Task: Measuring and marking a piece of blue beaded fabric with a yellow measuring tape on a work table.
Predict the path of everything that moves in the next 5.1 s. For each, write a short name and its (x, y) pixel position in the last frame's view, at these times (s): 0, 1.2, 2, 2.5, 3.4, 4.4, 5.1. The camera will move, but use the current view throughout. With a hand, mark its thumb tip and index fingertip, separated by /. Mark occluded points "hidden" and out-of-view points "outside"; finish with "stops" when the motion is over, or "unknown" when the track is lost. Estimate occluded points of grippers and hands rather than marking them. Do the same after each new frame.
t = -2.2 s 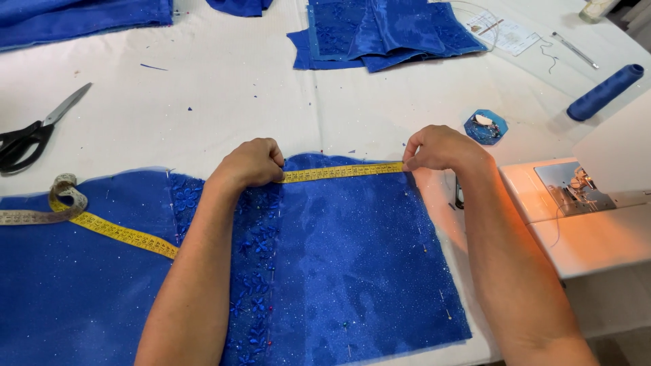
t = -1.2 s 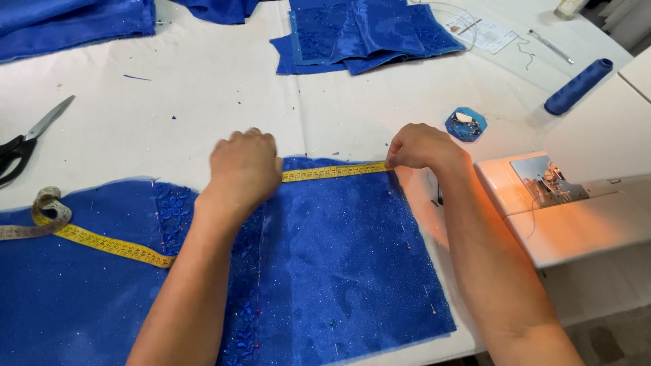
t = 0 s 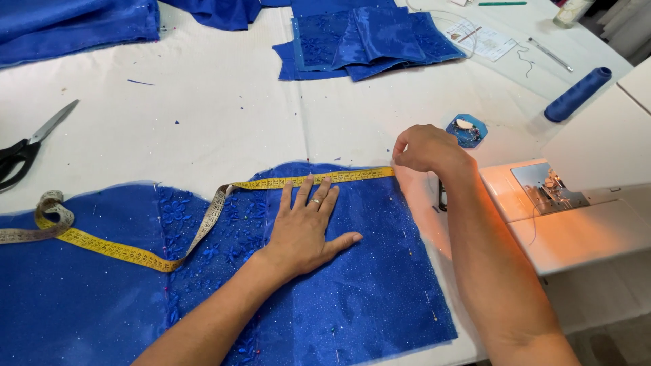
yellow measuring tape: (273, 183) (257, 185) stops
white tailor's chalk: hidden (365, 156) (281, 172) (280, 176) (279, 173) (279, 177) (279, 164)
left hand: (363, 236)/(335, 192) (357, 240)/(333, 186) (349, 240)/(330, 192) stops
right hand: (397, 160)/(398, 159) (355, 165)/(353, 164) (281, 175)/(282, 170) (280, 172)/(281, 173) (279, 168)/(281, 171) (278, 172)/(281, 175) (278, 159)/(280, 161)

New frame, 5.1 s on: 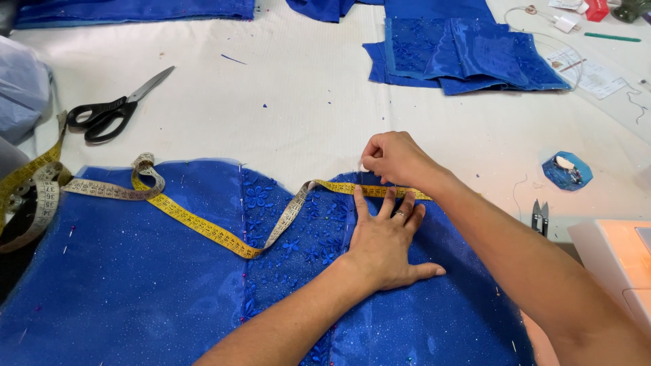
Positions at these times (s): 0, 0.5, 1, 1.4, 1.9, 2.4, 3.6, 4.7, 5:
yellow measuring tape: (343, 188) (343, 188) (342, 188) (343, 188) (350, 193) (345, 185) (390, 243) (381, 238) (370, 237)
white tailor's chalk: (364, 168) (365, 182) (364, 171) (368, 150) (513, 137) hidden hidden hidden hidden
left hand: (443, 270)/(420, 210) (442, 269)/(420, 210) (443, 270)/(419, 211) (444, 270)/(420, 212) (449, 276)/(425, 210) (420, 214)/(418, 181) (378, 239)/(379, 242) (371, 236)/(369, 236) (359, 235)/(354, 230)
right hand: (366, 162)/(365, 165) (366, 178)/(367, 180) (366, 166)/(366, 168) (373, 143)/(368, 144) (519, 123)/(500, 117) (478, 197)/(481, 185) (516, 238)/(505, 232) (501, 245)/(495, 240) (500, 244)/(495, 241)

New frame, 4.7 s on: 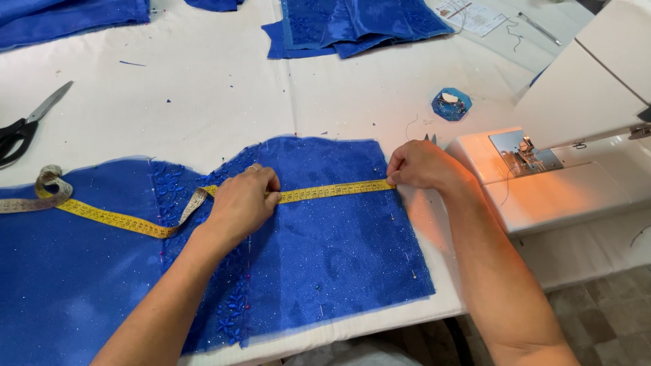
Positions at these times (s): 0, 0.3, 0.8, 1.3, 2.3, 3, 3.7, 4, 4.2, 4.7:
yellow measuring tape: (287, 196) (278, 198) (260, 198) (254, 202) stops
left hand: (276, 196)/(275, 196) (268, 198)/(262, 195) (342, 229)/(324, 191) (350, 253)/(329, 200) (343, 259)/(327, 208) (343, 258)/(328, 208) (343, 259)/(328, 209) (349, 257)/(330, 203) (350, 259)/(331, 202) (353, 262)/(333, 202)
right hand: (393, 179)/(390, 177) (392, 179)/(390, 178) (391, 179)/(391, 180) (390, 179)/(390, 181) (273, 189)/(271, 187) (279, 184)/(281, 191) (278, 182)/(279, 190) (294, 196)/(282, 199) (290, 204)/(282, 206) (295, 211)/(284, 213)

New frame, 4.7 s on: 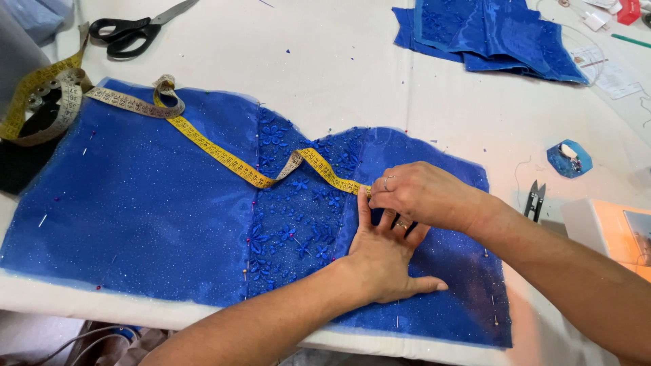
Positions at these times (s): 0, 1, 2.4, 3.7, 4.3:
yellow measuring tape: (347, 186) (393, 199) (374, 162) (359, 155) (356, 153)
left hand: (445, 287)/(430, 216) (387, 215)/(376, 197) (366, 155)/(356, 163) (440, 224)/(422, 180) (446, 241)/(424, 181)
right hand: (387, 210)/(376, 209) (479, 204)/(485, 201) (484, 183)/(483, 182) (480, 184)/(483, 181) (484, 180)/(486, 184)

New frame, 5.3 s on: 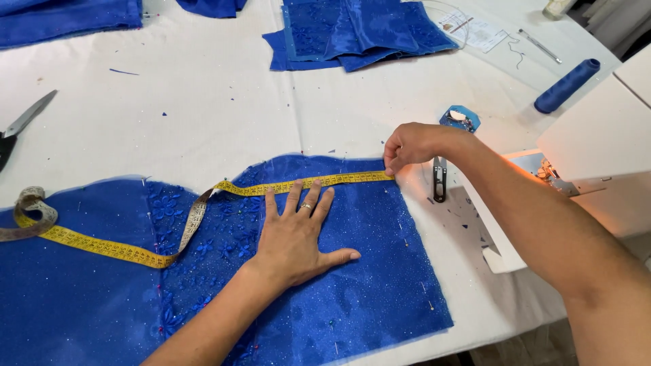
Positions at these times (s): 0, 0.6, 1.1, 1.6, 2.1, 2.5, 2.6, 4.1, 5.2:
yellow measuring tape: (259, 190) (257, 190) (248, 192) (250, 192) (250, 192) (250, 192) (250, 192) (250, 191) (290, 187)
left hand: (361, 255)/(330, 192) (358, 255)/(329, 190) (356, 256)/(329, 190) (353, 255)/(329, 196) (353, 254)/(328, 194) (352, 254)/(327, 195) (352, 253)/(327, 195) (353, 255)/(329, 195) (290, 194)/(279, 185)
right hand: (388, 173)/(390, 171) (389, 172)/(393, 172) (372, 151)/(378, 150) (285, 173)/(283, 171) (283, 176)/(290, 176) (286, 175)/(287, 179) (286, 177)/(287, 180) (293, 192)/(295, 195) (363, 156)/(369, 155)

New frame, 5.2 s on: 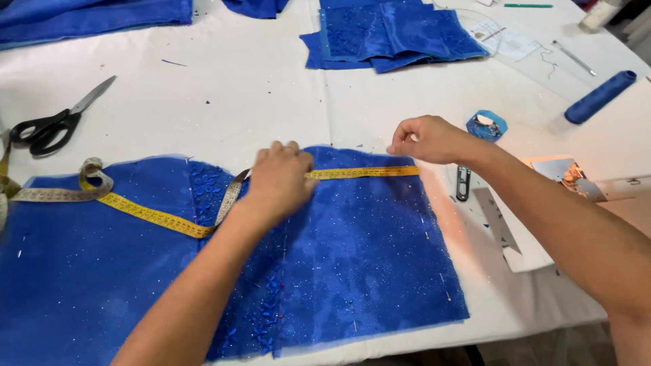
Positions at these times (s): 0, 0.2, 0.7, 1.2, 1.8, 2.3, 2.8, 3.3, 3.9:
yellow measuring tape: (317, 175) (301, 175) (296, 175) (297, 175) (296, 175) (305, 238) (305, 235) (303, 234) (294, 231)
left hand: (317, 181)/(306, 172) (292, 181)/(283, 175) (286, 181)/(283, 178) (286, 185)/(281, 177) (280, 179)/(283, 175) (289, 238)/(289, 239) (291, 235)/(291, 239) (282, 232)/(288, 235) (370, 282)/(340, 231)
right hand: (389, 150)/(395, 149) (409, 170)/(408, 164) (411, 169)/(413, 167) (423, 164)/(424, 158) (417, 160)/(420, 158) (432, 221)/(436, 221) (430, 221)/(431, 219) (429, 225)/(436, 223) (429, 225)/(437, 225)

